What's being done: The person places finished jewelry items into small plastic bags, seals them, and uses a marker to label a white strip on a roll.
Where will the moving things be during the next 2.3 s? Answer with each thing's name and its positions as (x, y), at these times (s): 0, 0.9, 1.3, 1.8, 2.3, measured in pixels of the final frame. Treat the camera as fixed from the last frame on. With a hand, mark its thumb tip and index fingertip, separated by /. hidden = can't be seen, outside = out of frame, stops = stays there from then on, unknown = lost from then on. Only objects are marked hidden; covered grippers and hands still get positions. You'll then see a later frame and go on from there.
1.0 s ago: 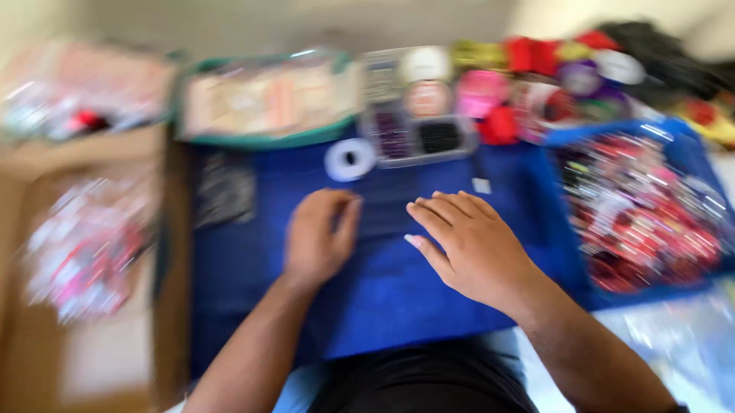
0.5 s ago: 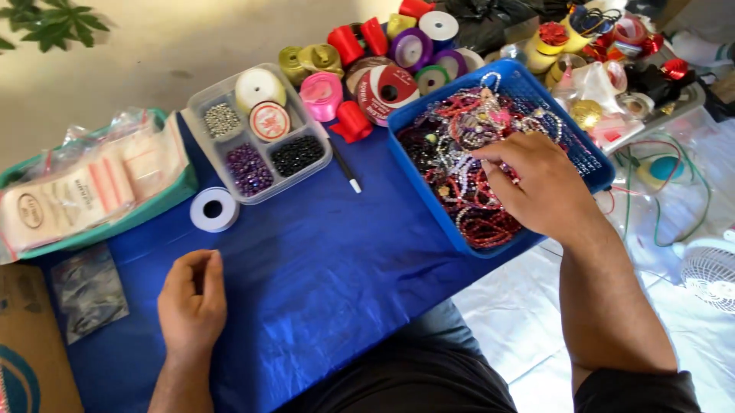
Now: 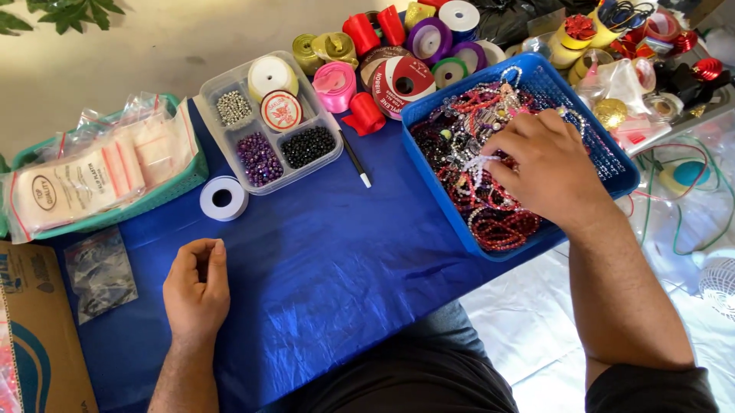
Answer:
pale lavender beaded bracelet: (478, 169) (245, 278) (240, 268) stops
left hand: (219, 245)/(213, 246) (244, 283)/(253, 270) (233, 270)/(218, 257) (203, 164)/(167, 149) (122, 169)/(131, 173)
right hand: (491, 169)/(491, 156) (252, 273)/(249, 259) (271, 266)/(262, 254) (261, 275)/(255, 255) (254, 236)/(256, 222)

